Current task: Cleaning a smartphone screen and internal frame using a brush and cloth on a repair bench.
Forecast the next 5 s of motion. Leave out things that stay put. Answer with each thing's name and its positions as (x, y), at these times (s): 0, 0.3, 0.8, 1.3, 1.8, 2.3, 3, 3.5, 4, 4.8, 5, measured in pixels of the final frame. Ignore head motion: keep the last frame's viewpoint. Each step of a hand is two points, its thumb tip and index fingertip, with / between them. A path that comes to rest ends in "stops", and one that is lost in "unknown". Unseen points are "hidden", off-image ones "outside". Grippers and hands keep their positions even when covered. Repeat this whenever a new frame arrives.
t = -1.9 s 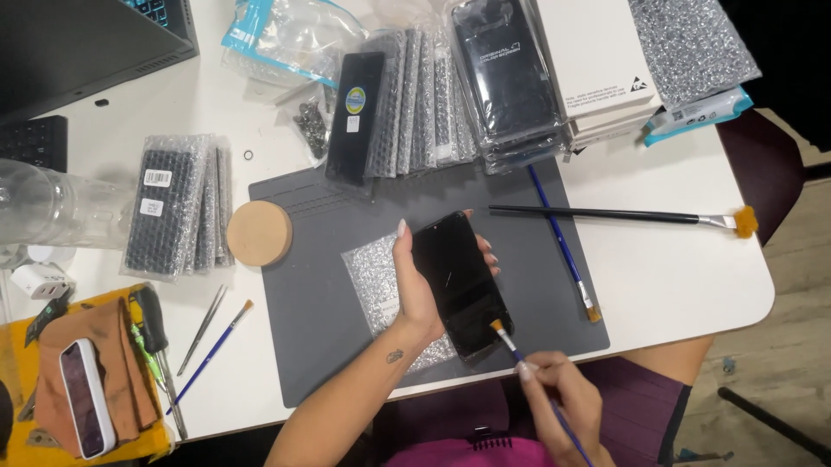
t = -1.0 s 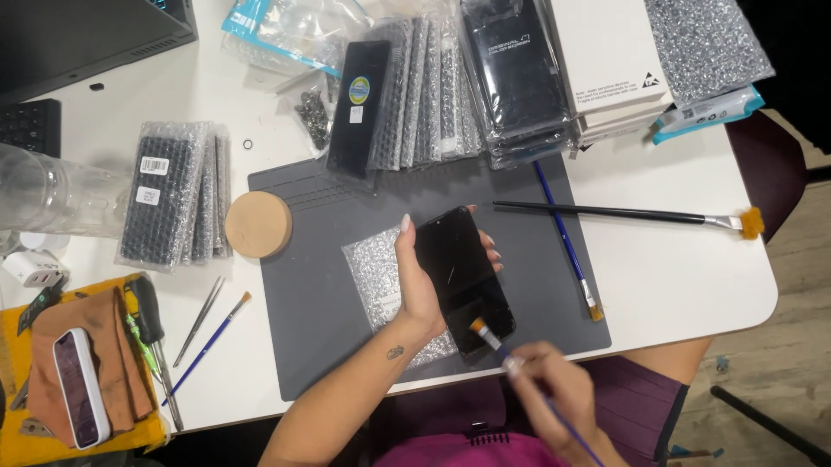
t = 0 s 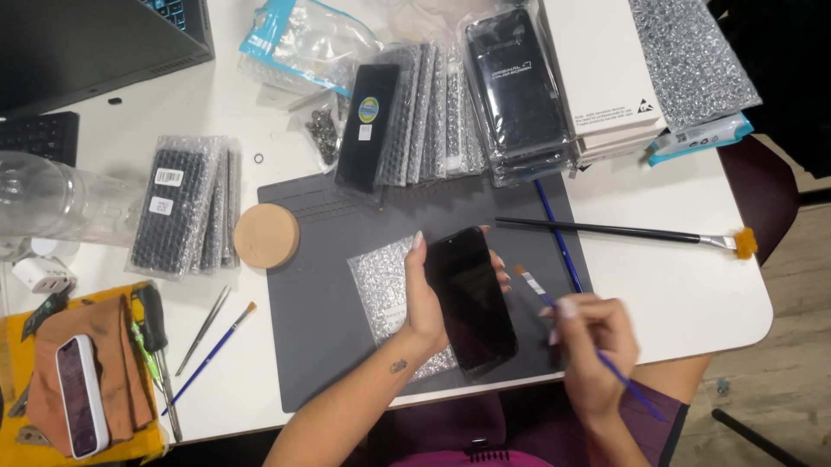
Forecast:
smartphone screen assembly: (470, 301) (472, 305) (465, 297) (493, 277) (468, 291) (465, 289) (474, 301) (470, 296) (467, 289) stops
short blue-handled brush: (590, 344) (601, 327) (516, 325) stops
large black-handled brush: (626, 232) (626, 232) (626, 232) (626, 232) (626, 232) (656, 240) (573, 349) (580, 343) (560, 359) (549, 372) (545, 393)
left hand: (419, 233)/(488, 232) (422, 236)/(496, 238) (409, 237)/(483, 232) (428, 240)/(471, 227) (420, 239)/(501, 229) (424, 237)/(503, 228) (431, 248)/(521, 245) (431, 247)/(512, 247) (427, 242)/(505, 237) (430, 251)/(506, 234) (425, 247)/(502, 231)
right hand: (568, 307)/(566, 320) (568, 300)/(567, 283) (490, 348)/(503, 289) (529, 322)/(512, 296) (538, 308)/(527, 304) (643, 243)/(652, 225) (557, 334)/(544, 320) (574, 334)/(559, 318) (566, 366)/(553, 353) (555, 387)/(544, 390) (556, 402)/(553, 406)

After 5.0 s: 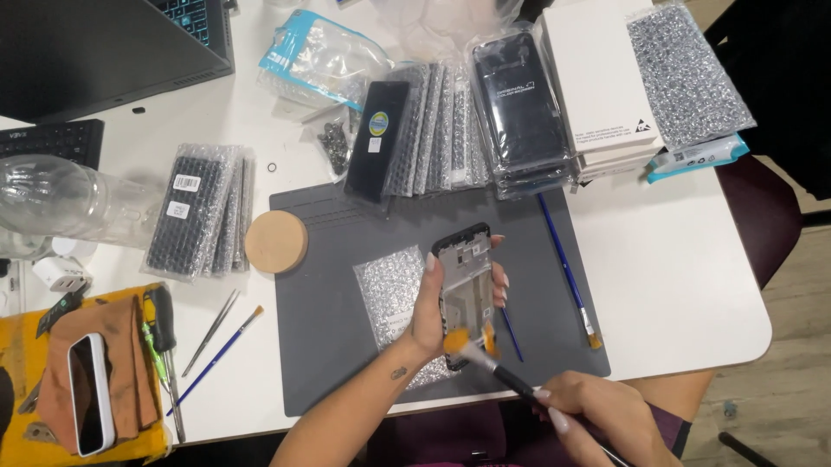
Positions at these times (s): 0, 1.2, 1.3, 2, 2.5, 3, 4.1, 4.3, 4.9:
smartphone screen assembly: (465, 294) (459, 293) (458, 294) (454, 292) (448, 287) (470, 307) (483, 319) stops
large black-handled brush: (541, 398) (573, 397) (560, 411) (718, 370) (657, 272) (640, 284) stops
long blue-handled brush: (567, 270) (567, 270) (567, 270) (567, 270) (567, 270) (652, 288) (597, 359) (602, 364) (583, 375)
left hand: (428, 257)/(502, 244) (416, 260)/(494, 240) (416, 262)/(492, 242) (402, 244)/(488, 234) (395, 239)/(481, 228) (433, 254)/(517, 256) (458, 281)/(533, 269) stops
right hand: (553, 409)/(550, 414) (567, 404)/(558, 409) (564, 417)/(556, 422) (720, 311)/(685, 366) (645, 271)/(671, 267) (599, 316)/(608, 313) (540, 306)/(552, 321) (538, 309)/(548, 323) (519, 322)/(531, 335)

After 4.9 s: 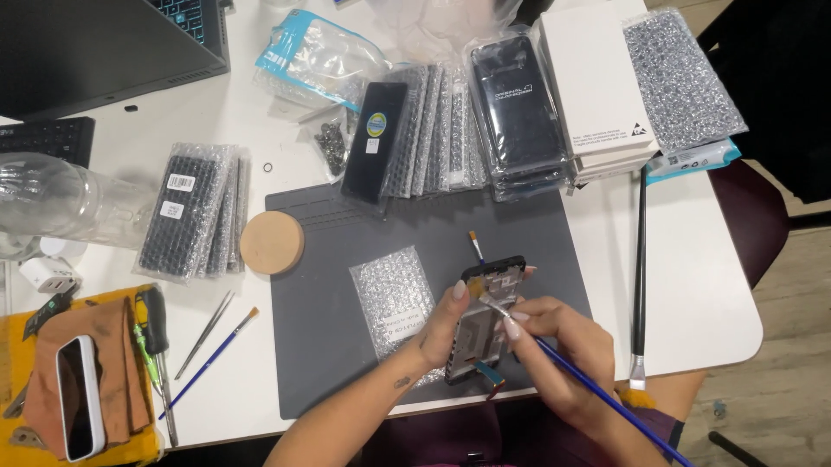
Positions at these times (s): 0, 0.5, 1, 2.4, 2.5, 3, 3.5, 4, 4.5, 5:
smartphone screen assembly: (480, 322) (480, 319) (483, 325) (480, 323) (480, 322) (476, 318) (474, 310) (472, 310) (474, 309) (467, 305)
long blue-handled brush: (580, 375) (583, 378) (593, 387) (582, 385) (579, 387) (570, 386) (541, 393) (539, 425) (553, 406) (547, 410)
left hand: (461, 284)/(531, 275) (452, 282)/(529, 270) (462, 291)/(530, 281) (464, 301)/(528, 277) (462, 302)/(526, 277) (454, 297)/(519, 267) (436, 271)/(518, 265) (438, 276)/(517, 267) (441, 277)/(517, 266) (435, 273)/(507, 257)
right hand: (517, 323)/(528, 336) (507, 334)/(517, 345) (508, 354)/(510, 358) (534, 343)/(538, 359) (524, 349)/(528, 362) (517, 349)/(518, 359) (493, 357)/(489, 359) (474, 384)/(490, 397) (497, 360)/(510, 376) (507, 361)/(522, 382)

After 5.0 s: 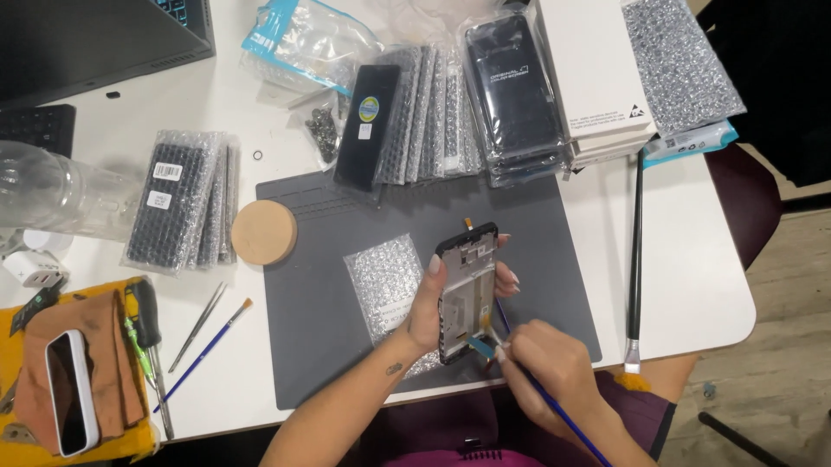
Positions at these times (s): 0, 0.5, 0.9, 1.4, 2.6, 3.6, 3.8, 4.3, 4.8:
smartphone screen assembly: (466, 292) (464, 291) (452, 282) (465, 294) (451, 286) (472, 296) (470, 295) (459, 287) (455, 285)
long blue-handled brush: (547, 396) (554, 395) (555, 396) (555, 388) (560, 406) (552, 401) (560, 390) (552, 390) (563, 384)
left hand: (434, 259)/(506, 243) (426, 251)/(502, 239) (411, 259)/(484, 229) (433, 299)/(503, 249) (408, 278)/(482, 232) (448, 324)/(507, 259) (444, 320)/(504, 255) (428, 283)/(489, 237) (420, 276)/(486, 235)
right hand: (506, 348)/(521, 368) (510, 352)/(529, 372) (494, 361)/(493, 374) (477, 366)/(493, 386) (489, 365)/(496, 387) (485, 365)/(497, 381) (491, 356)/(501, 375) (502, 348)/(511, 367) (504, 346)/(511, 362)

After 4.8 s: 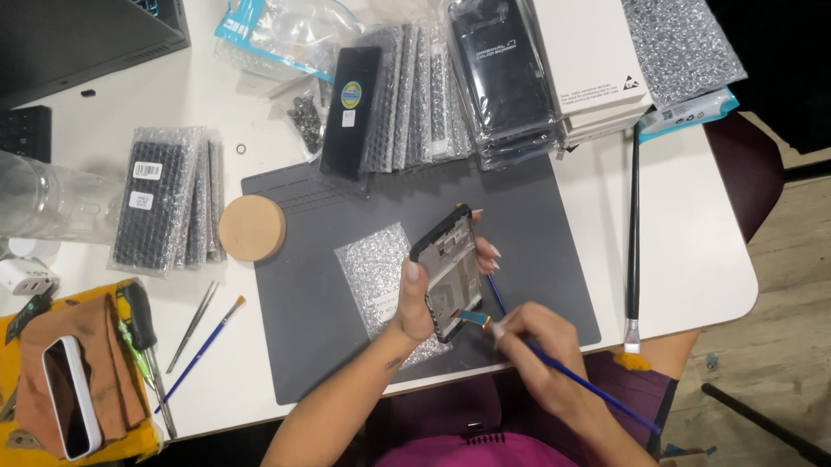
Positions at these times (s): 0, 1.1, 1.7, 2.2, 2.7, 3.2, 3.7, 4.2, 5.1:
smartphone screen assembly: (448, 272) (437, 263) (461, 289) (474, 306) (476, 325) (479, 332) (481, 338) (471, 359) (468, 378)
long blue-handled brush: (562, 368) (572, 372) (627, 394) (602, 418) (644, 372) (652, 369) (667, 395) (666, 408) (676, 378)
left hand: (411, 265)/(480, 219) (387, 216)/(463, 202) (427, 213)/(489, 239) (471, 234)/(489, 266) (489, 253)/(492, 297) (495, 264)/(459, 295) (497, 273)/(463, 301) (506, 309)/(469, 324) (511, 340)/(467, 343)
right hand: (501, 332)/(509, 347) (505, 333)/(508, 351) (541, 366)/(553, 378) (524, 392)/(537, 402) (577, 355)/(591, 367) (584, 347)/(601, 362) (595, 366)/(617, 384) (588, 390)/(621, 400) (580, 371)/(621, 380)

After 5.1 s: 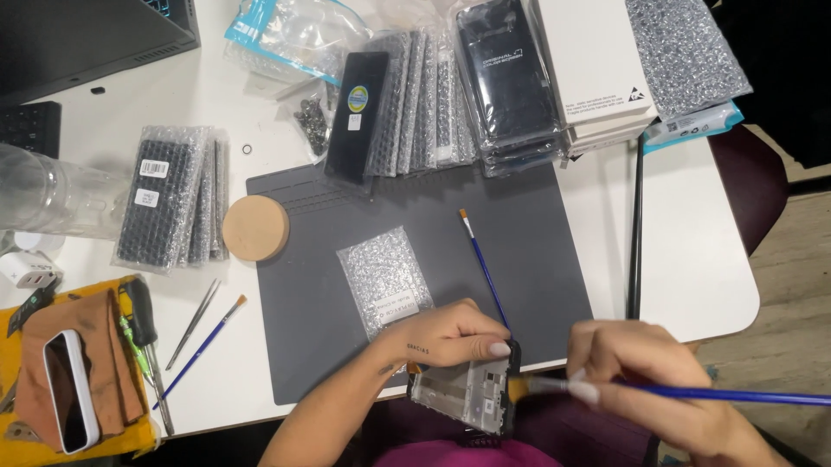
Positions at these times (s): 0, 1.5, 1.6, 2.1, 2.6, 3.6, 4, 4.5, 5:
smartphone screen assembly: (465, 388) (498, 319) (497, 318) (478, 319) (470, 321) (466, 307) (457, 304) (439, 283) (424, 268)
long blue-handled brush: (673, 392) (602, 337) (600, 336) (650, 383) (571, 384) (497, 427) (509, 409) (499, 419) (485, 395)
left hand: (508, 350)/(465, 352) (495, 309)/(515, 281) (493, 321)/(528, 259) (459, 311)/(514, 240) (455, 305)/(511, 233) (454, 264)/(491, 215) (469, 262)/(479, 211) (422, 233)/(450, 241) (379, 225)/(421, 205)
right hand: (577, 383)/(617, 393) (531, 294)/(544, 289) (529, 294)/(540, 290) (608, 336)/(567, 343) (534, 371)/(534, 373) (474, 419)/(505, 419) (479, 398)/(507, 404) (483, 418)/(499, 425) (473, 388)/(479, 404)

